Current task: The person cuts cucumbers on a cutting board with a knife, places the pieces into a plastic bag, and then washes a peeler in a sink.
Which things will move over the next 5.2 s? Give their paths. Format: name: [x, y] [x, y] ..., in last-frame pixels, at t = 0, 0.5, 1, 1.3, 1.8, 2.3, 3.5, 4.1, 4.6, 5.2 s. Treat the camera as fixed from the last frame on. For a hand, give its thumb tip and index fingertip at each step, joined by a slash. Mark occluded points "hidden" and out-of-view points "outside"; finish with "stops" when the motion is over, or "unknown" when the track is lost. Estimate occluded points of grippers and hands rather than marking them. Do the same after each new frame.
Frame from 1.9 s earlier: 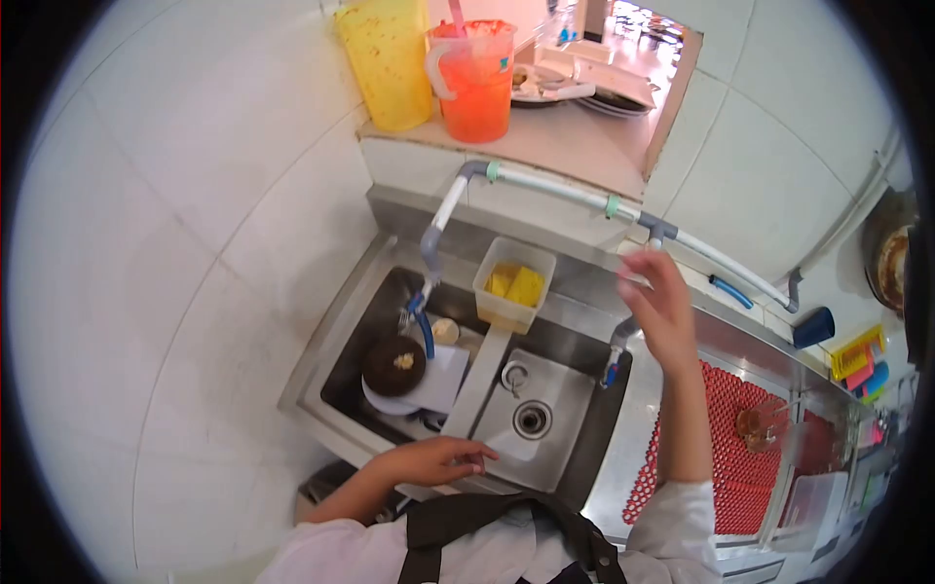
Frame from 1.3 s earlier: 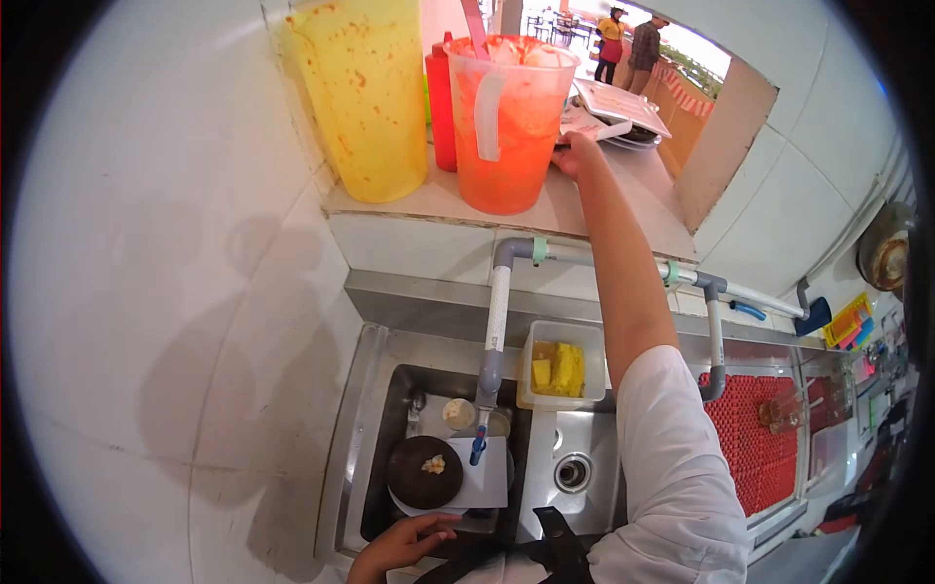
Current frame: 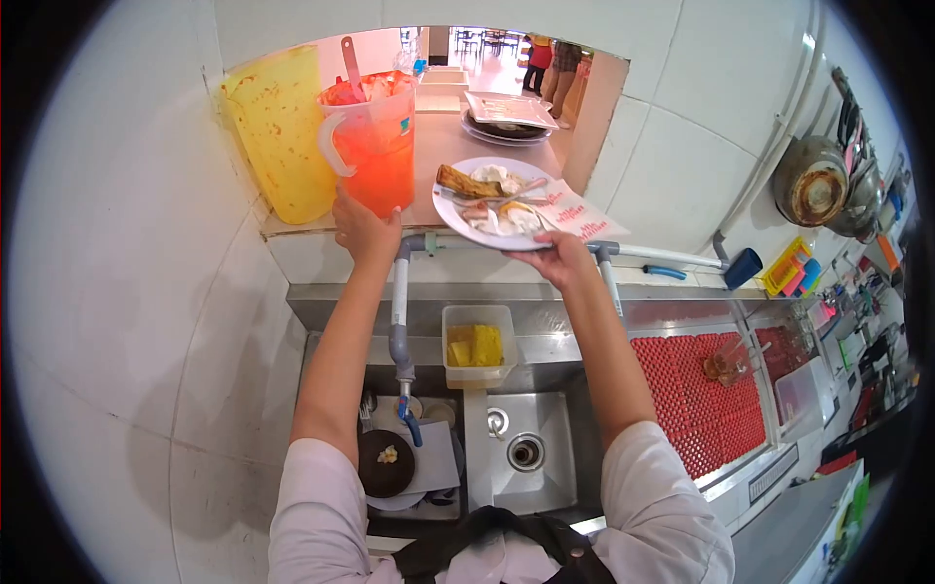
round white plate with leftovers: [497, 203] [657, 447] [692, 417] [693, 416] hidden hidden [693, 415] [693, 415] [693, 415] hidden
stack of plates with square white top plate: [508, 118] [508, 118] [508, 118] [508, 118] [508, 118] [503, 119] [506, 172] [527, 253] [626, 418] [706, 424]
left hand: [393, 211]/[339, 187] [462, 434]/[433, 392] [538, 460]/[537, 430] [538, 429]/[539, 405] [493, 451]/[501, 441] [461, 463]/[468, 454] [476, 310]/[469, 289] [481, 310]/[486, 274] [560, 480]/[566, 436] [665, 452]/[668, 433]
right hand: [538, 236]/[531, 223] [689, 488]/[677, 459] [679, 456]/[678, 443] [678, 455]/[678, 444] [539, 202]/[537, 196] [513, 138]/[514, 123] [526, 218]/[524, 213] [564, 319]/[565, 295] [639, 493]/[647, 454] [699, 470]/[705, 454]

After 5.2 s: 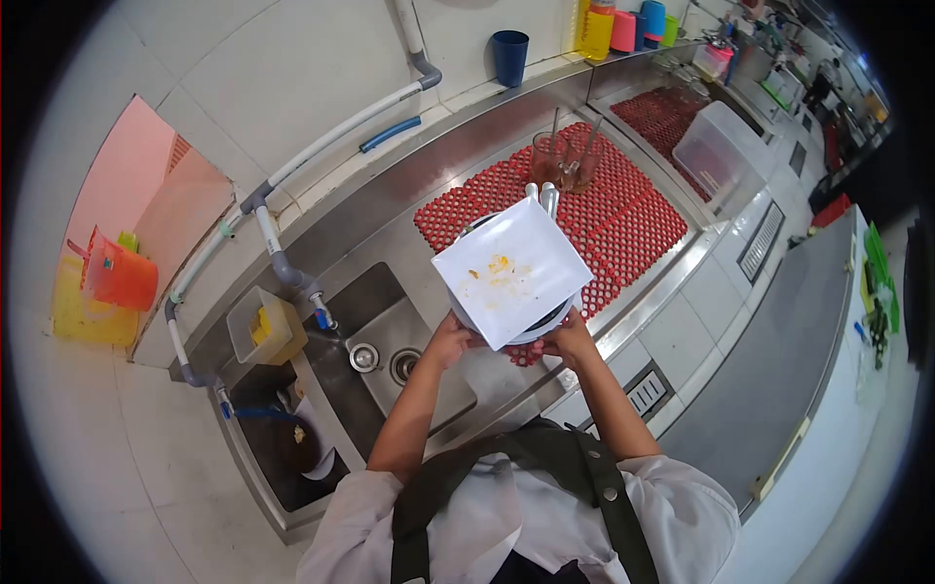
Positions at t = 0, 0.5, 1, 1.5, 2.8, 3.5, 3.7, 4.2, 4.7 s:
orange-stained plastic pitcher: [118, 273] [118, 273] [118, 273] [113, 283] [154, 194] stops
long metal spoon: hidden hidden hidden hidden [151, 260] [165, 257] [159, 295] [509, 225] [608, 151]
left hand: [473, 332]/[474, 304] [498, 320]/[497, 320] [434, 361]/[436, 372] [213, 466]/[214, 461] [217, 465]/[217, 463] [127, 328]/[102, 339] [134, 325]/[108, 327] [265, 441]/[266, 423] [604, 238]/[571, 205]
right hand: [539, 334]/[550, 305] [555, 306]/[560, 282] [524, 295]/[522, 264] [110, 362]/[99, 337] [158, 255]/[159, 249] [181, 260]/[187, 256] [183, 303]/[188, 306] [572, 258]/[572, 262] [618, 137]/[622, 127]

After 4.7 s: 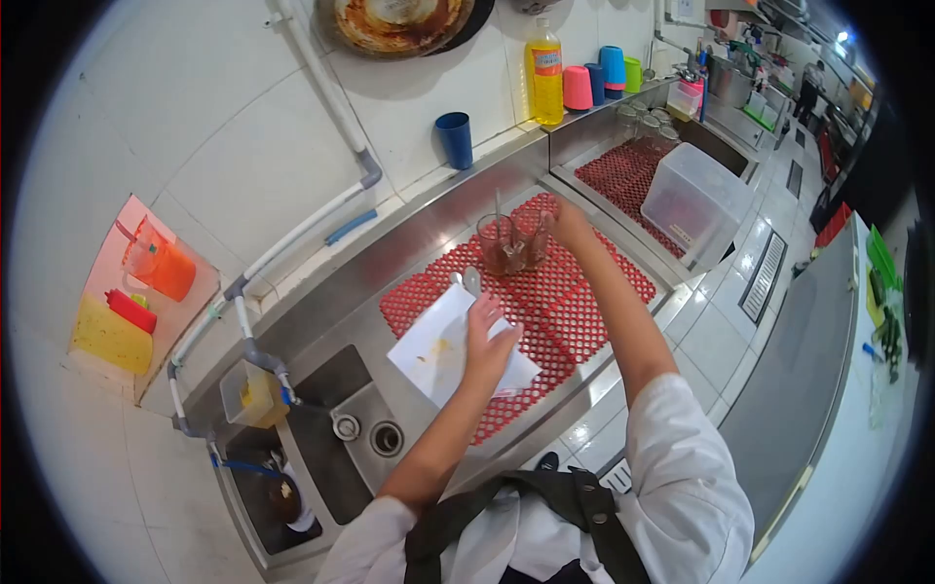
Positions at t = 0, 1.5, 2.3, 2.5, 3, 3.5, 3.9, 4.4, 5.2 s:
long metal spoon: [538, 231] [763, 156] [749, 81] [704, 79] [690, 79] [690, 79] [690, 79] [690, 79] hidden
pair of glass mugs: [513, 242] [741, 142] [740, 140] [729, 134] [725, 133] [706, 157] [694, 181] [670, 156] [675, 163]
long metal stirrer: [498, 216] hidden [728, 127] [716, 122] [712, 126] [693, 91] [693, 91] [693, 91] hidden
left hand: [514, 328]/[484, 297] [743, 142]/[746, 150] [740, 141]/[742, 147] [731, 136]/[733, 142] [726, 134]/[729, 138] [707, 154]/[706, 157] [689, 166]/[687, 169] [673, 159]/[673, 160] [693, 168]/[688, 169]
right hand: [549, 213]/[556, 200] [806, 193]/[788, 152] [756, 73]/[754, 81] [703, 73]/[702, 75] [718, 115]/[711, 113] [705, 68]/[700, 63] [731, 86]/[725, 80] [743, 96]/[739, 93] [804, 145]/[801, 141]

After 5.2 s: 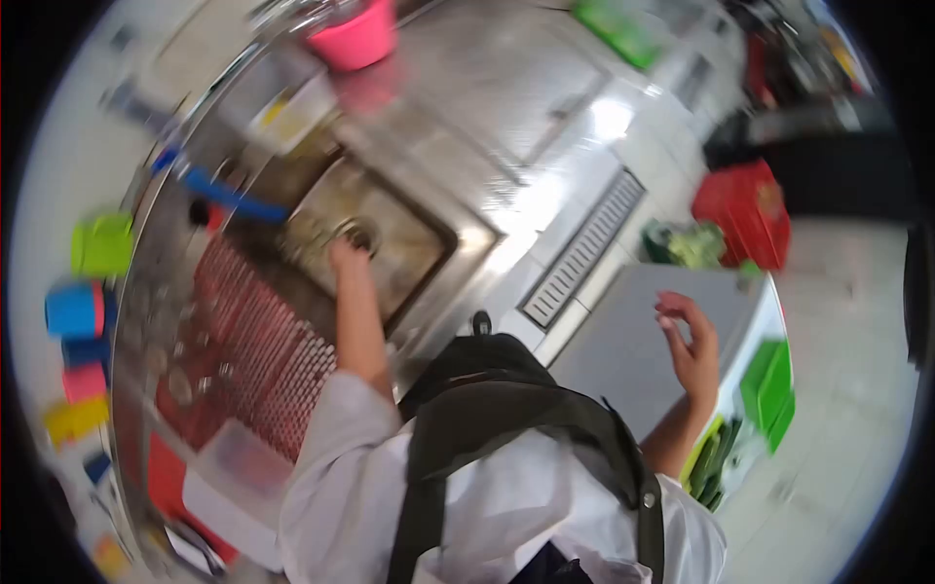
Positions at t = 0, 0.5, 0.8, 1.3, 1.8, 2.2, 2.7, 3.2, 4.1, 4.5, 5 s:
orange peeler: hidden hidden hidden hidden hidden hidden hidden hidden [690, 544] [707, 526] [734, 480]
left hand: [340, 242]/[335, 239] [657, 352]/[657, 331] [731, 423]/[735, 418] [744, 435]/[745, 438] [751, 326]/[753, 316] unknown
right hand: [665, 319]/[663, 298] [731, 461]/[737, 450] [708, 494]/[711, 492] [709, 456]/[712, 451] [710, 378]/[708, 366] [638, 379]/[632, 363] [433, 426]/[410, 406] unknown

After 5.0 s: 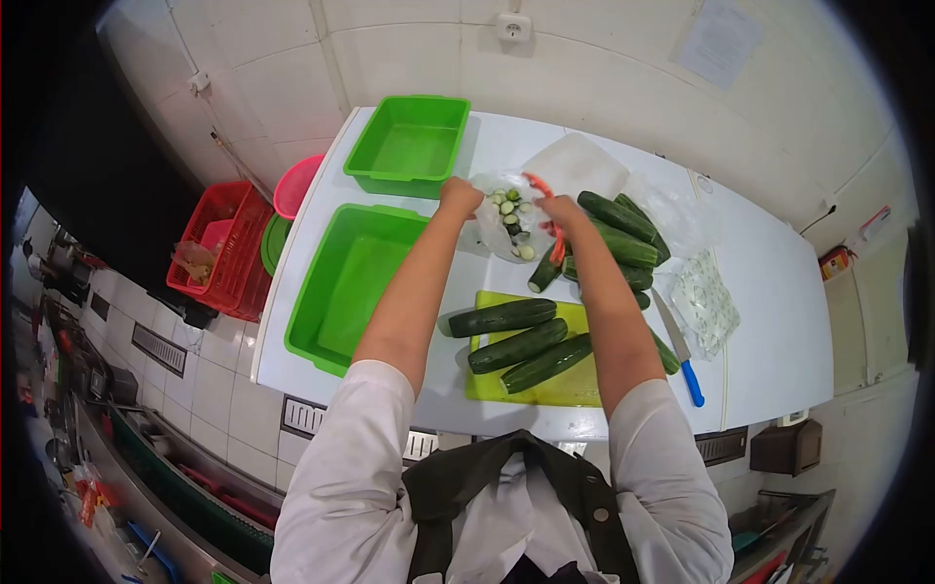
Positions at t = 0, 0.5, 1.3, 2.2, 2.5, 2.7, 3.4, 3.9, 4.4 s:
orange peeler: [551, 219] [732, 180] [810, 351] [721, 401] [730, 411] [754, 384] [698, 298] [738, 307] [743, 421]
clear plastic bag with cucumber ends: [510, 216] [605, 206] [729, 325] [697, 321] [699, 334] [691, 341] [659, 314] [666, 306] [684, 362]
small cucumber end piece: hidden [657, 216] [693, 414] [728, 384] [739, 374] [746, 367] hidden hidden hidden
left hand: [481, 192]/[473, 185] [542, 137]/[538, 116] [696, 232]/[696, 225] [686, 270]/[689, 260] [694, 345]/[698, 329] [679, 371]/[686, 353] [654, 318]/[642, 297] [631, 261]/[623, 261] [646, 322]/[660, 324]
right hand: [536, 194]/[542, 201] [724, 164]/[714, 149] [819, 333]/[818, 314] [718, 407]/[725, 407] [731, 395]/[730, 392] [752, 378]/[745, 359] [685, 285]/[696, 268] [728, 299]/[729, 299] [746, 405]/[739, 394]

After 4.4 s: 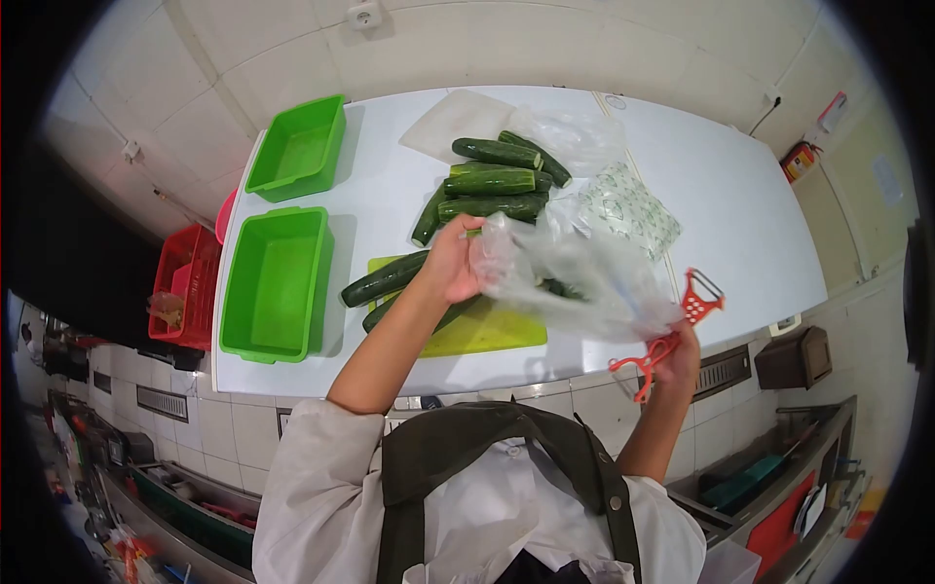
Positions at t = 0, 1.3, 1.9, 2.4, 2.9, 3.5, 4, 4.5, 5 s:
orange peeler: [672, 333] [500, 95] [519, 158] [488, 206] [418, 232] [328, 524] outside outside outside
clear plastic bag with cucumber ends: [577, 277] [382, 177] [379, 211] [363, 209] [363, 209] [363, 209] [363, 209] hidden hidden
left hand: [492, 240]/[512, 239] [279, 200]/[298, 189] [295, 237]/[296, 227] [460, 250]/[433, 194] [442, 285]/[441, 252] [379, 532]/[355, 513] outside outside outside
right hand: [670, 312]/[659, 301] [496, 75]/[483, 77] [531, 124]/[506, 141] [530, 162]/[485, 165] [537, 181]/[428, 196] [391, 560]/[332, 547] outside unknown

